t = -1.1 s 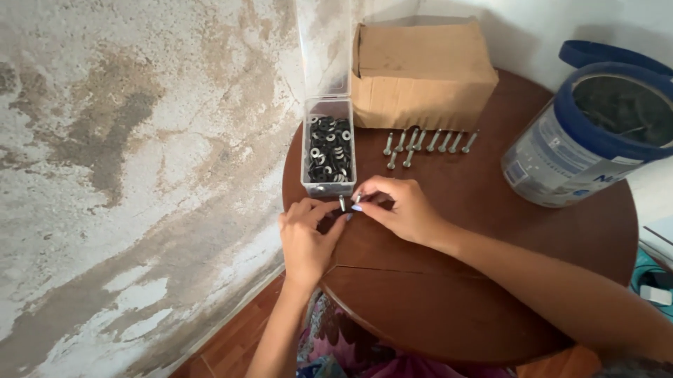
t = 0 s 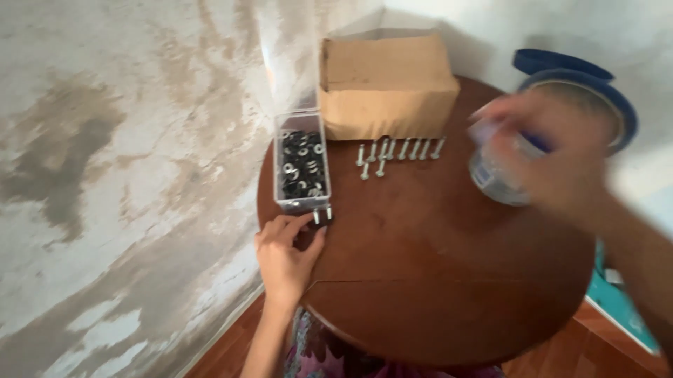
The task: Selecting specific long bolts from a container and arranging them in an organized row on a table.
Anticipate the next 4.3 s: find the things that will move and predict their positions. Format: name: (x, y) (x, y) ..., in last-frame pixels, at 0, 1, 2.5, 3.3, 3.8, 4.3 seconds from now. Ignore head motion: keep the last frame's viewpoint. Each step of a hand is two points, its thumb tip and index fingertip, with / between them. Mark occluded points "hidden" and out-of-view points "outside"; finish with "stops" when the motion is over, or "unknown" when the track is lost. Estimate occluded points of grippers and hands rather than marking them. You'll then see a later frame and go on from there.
long silver bolt: hidden hidden (588, 81) (434, 265) (413, 256) (397, 170)
left hand: (321, 231)/(313, 218) (317, 230)/(310, 217) (316, 235)/(297, 214) (425, 284)/(418, 255) (403, 276)/(404, 261) (418, 290)/(407, 259)
right hand: (490, 127)/(486, 114) (530, 136)/(515, 126) (606, 83)/(597, 69) (451, 250)/(441, 243) (409, 269)/(405, 259) (396, 175)/(398, 173)

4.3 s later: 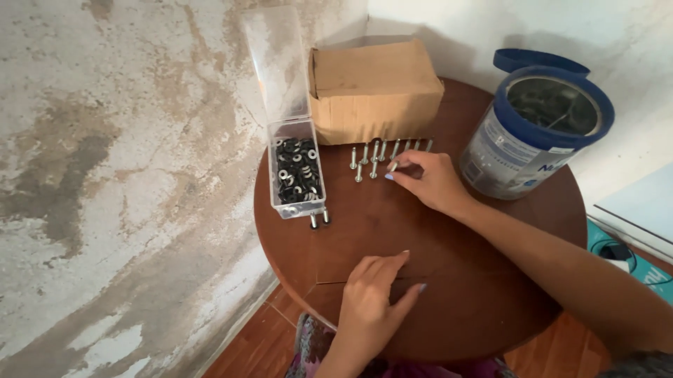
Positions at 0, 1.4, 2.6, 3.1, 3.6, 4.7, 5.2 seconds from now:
silver bolt: hidden hidden hidden hidden (546, 144) (426, 293) hidden
left hand: (419, 285)/(407, 255) (424, 290)/(413, 258) (423, 292)/(414, 262) (425, 294)/(415, 264) (442, 273)/(436, 251) (423, 277)/(430, 270) (439, 284)/(445, 276)
right hand: (391, 175)/(393, 174) (526, 128)/(516, 116) (525, 132)/(517, 129) (542, 125)/(528, 117) (552, 150)/(571, 129) (431, 307)/(427, 289) (443, 295)/(438, 284)

